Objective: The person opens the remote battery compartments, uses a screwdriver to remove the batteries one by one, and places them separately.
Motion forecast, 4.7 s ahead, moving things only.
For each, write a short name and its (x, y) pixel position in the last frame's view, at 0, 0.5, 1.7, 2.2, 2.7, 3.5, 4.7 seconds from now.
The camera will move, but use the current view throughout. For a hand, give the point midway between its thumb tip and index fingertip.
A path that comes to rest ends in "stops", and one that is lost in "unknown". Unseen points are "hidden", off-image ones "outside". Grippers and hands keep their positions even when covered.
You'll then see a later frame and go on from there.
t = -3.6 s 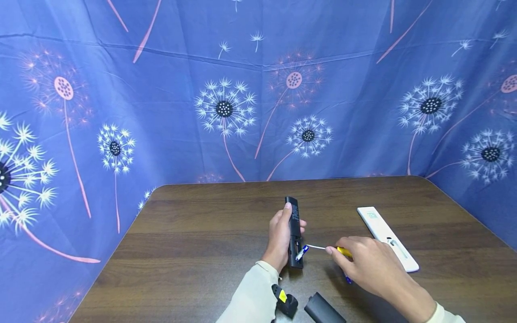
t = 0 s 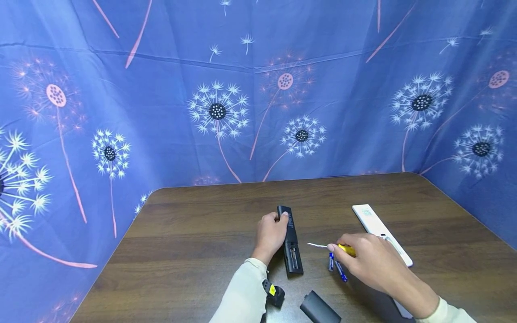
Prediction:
yellow-handled screwdriver: (338, 248) (339, 245) (369, 228) (397, 223) (411, 221) (412, 230) hidden
right hand: (341, 254) (341, 251) (373, 234) (400, 228) (415, 226) (419, 236) (400, 226)

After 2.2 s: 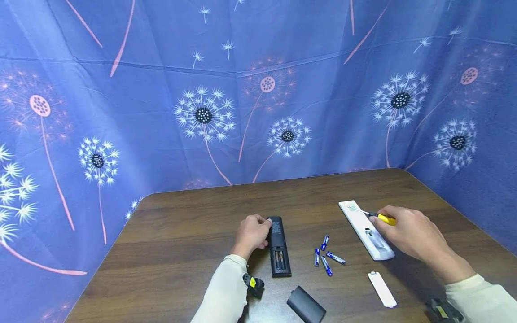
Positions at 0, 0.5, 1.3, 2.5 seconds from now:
yellow-handled screwdriver: (378, 216) (392, 214) (394, 223) hidden
right hand: (380, 221) (395, 218) (401, 228) (382, 219)

